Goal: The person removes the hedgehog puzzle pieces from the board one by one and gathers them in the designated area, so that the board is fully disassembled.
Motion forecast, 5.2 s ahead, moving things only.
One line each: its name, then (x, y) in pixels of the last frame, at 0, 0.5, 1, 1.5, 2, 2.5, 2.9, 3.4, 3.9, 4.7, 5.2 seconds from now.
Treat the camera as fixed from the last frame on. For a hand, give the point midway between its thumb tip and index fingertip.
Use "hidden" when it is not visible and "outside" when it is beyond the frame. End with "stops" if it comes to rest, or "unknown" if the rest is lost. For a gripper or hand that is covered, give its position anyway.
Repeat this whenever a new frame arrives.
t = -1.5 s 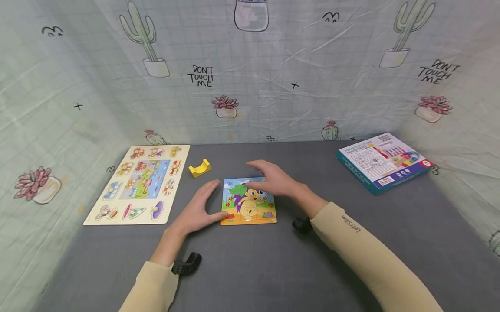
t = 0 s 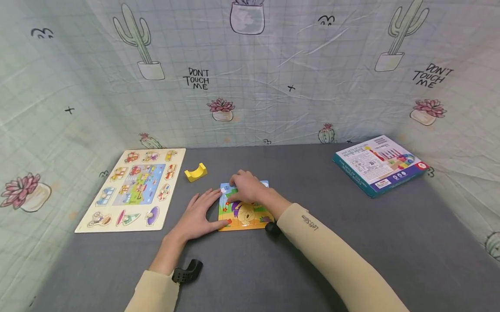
blue sky and green tree corner puzzle piece: (228, 191) (228, 191) (228, 190) (232, 189) (258, 185) (285, 176) (282, 177) stops
right hand: (226, 193) (226, 191) (225, 191) (228, 185) (254, 182) (282, 172) (279, 174) (278, 177) (277, 180) (261, 169) (244, 178)

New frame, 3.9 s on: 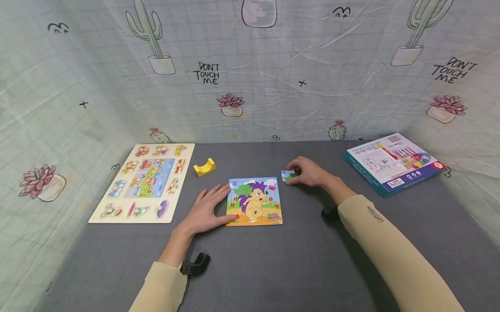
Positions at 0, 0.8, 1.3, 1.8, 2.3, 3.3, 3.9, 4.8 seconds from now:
right hand: (286, 177) (270, 165) (253, 174) (246, 184) (248, 189) (246, 189) (247, 189) (247, 185)

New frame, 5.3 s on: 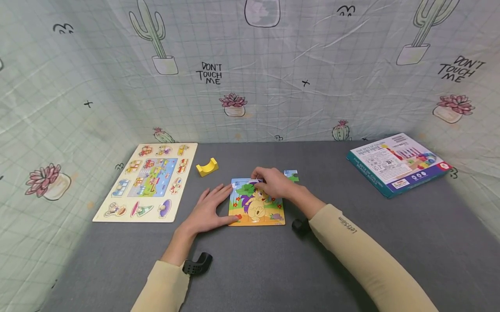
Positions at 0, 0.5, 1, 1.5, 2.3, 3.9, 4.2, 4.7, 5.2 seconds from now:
green leaves and purple spikes edge puzzle piece: (256, 183) (256, 182) (266, 174) (294, 171) (310, 174) stops
right hand: (251, 183) (251, 182) (265, 172) (292, 167) (308, 171) (308, 173) (303, 167) (286, 168) (271, 180)

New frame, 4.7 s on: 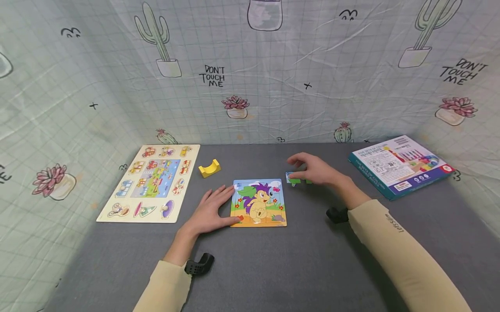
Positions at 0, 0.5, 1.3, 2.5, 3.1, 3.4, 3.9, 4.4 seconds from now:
blue sky and butterfly corner puzzle piece: (274, 188) (274, 188) (274, 188) (274, 186) (278, 179) (290, 177) (312, 175) (328, 176)
right hand: (288, 170) (273, 182) (269, 191) (269, 184) (277, 175) (290, 172) (313, 170) (326, 172)

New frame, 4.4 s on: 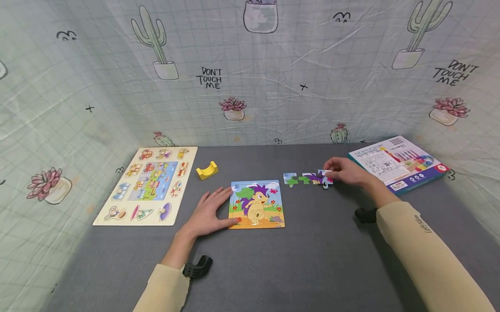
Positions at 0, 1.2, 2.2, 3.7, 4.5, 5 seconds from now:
right hand: (324, 173) (324, 177) (318, 169) (244, 195) (242, 203) (242, 200)

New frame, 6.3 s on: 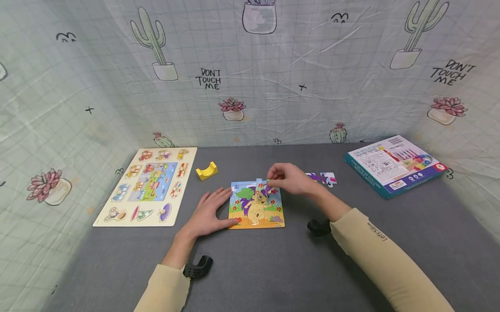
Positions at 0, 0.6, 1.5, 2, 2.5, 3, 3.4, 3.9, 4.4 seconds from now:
red flowers and purple spikes edge puzzle piece: (266, 188) (292, 193) (294, 195) (294, 195) (294, 195) (294, 198) (294, 198) hidden hidden
right hand: (267, 183) (293, 188) (295, 194) (295, 196) (295, 194) (284, 184) (264, 187) (253, 198) (252, 201)

